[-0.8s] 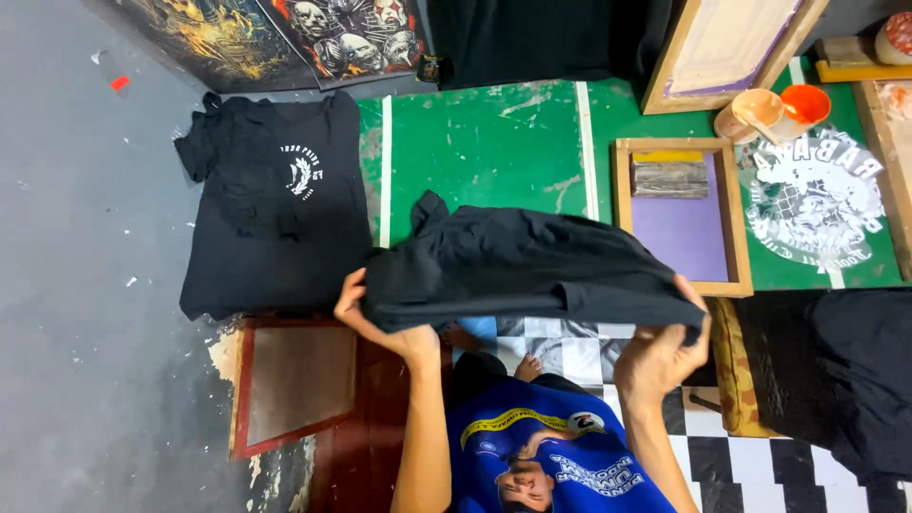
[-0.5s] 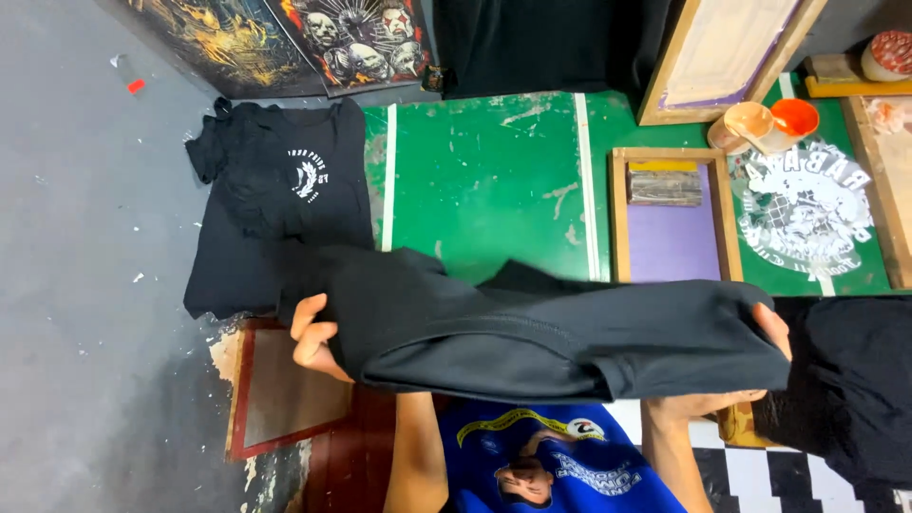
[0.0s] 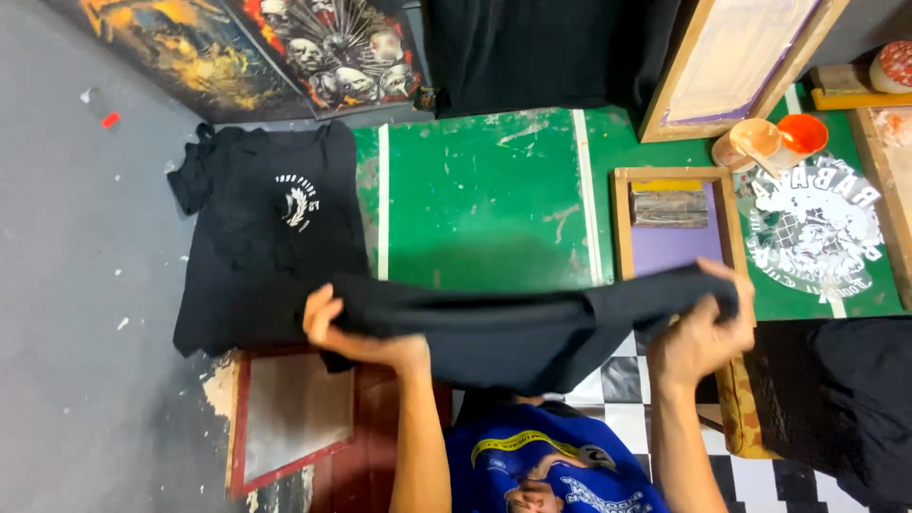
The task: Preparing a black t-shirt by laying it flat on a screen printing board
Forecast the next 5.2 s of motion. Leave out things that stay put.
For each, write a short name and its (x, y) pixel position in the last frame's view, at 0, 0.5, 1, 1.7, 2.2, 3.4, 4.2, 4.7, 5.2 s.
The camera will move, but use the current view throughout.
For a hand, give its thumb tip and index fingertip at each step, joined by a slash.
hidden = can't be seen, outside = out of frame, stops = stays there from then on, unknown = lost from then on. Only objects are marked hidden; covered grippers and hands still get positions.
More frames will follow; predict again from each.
plain black t-shirt: (513, 331) (486, 224) (478, 234) (475, 214) (476, 226) (489, 217) (506, 209) (522, 211) (521, 212)
left hand: (369, 296)/(347, 297) (455, 217)/(432, 192) (432, 205)/(419, 198) (390, 164)/(369, 145) (426, 208)/(401, 203) (453, 197)/(440, 177) (547, 138)/(554, 119) (582, 126)/(586, 108) (545, 138)/(554, 126)
right hand: (700, 276)/(692, 268) (521, 209)/(546, 185) (517, 227)/(539, 213) (462, 160)/(468, 148) (437, 164)/(446, 161) (500, 193)/(529, 167) (574, 269)/(600, 264) (593, 276)/(603, 275) (571, 293)/(582, 295)

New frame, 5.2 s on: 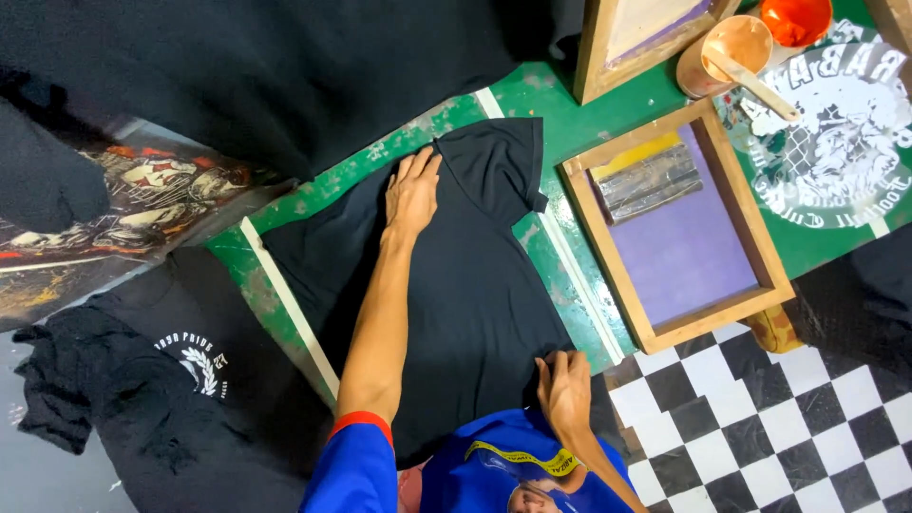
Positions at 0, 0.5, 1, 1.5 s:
plain black t-shirt: (445, 292) (429, 305) (436, 304) (404, 301)
left hand: (435, 179)/(438, 159) (422, 186)/(423, 178) (441, 161)/(432, 141) (355, 255)/(333, 237)
right hand: (538, 363)/(550, 361) (539, 380)/(541, 382) (559, 340)/(573, 332) (416, 263)/(425, 225)

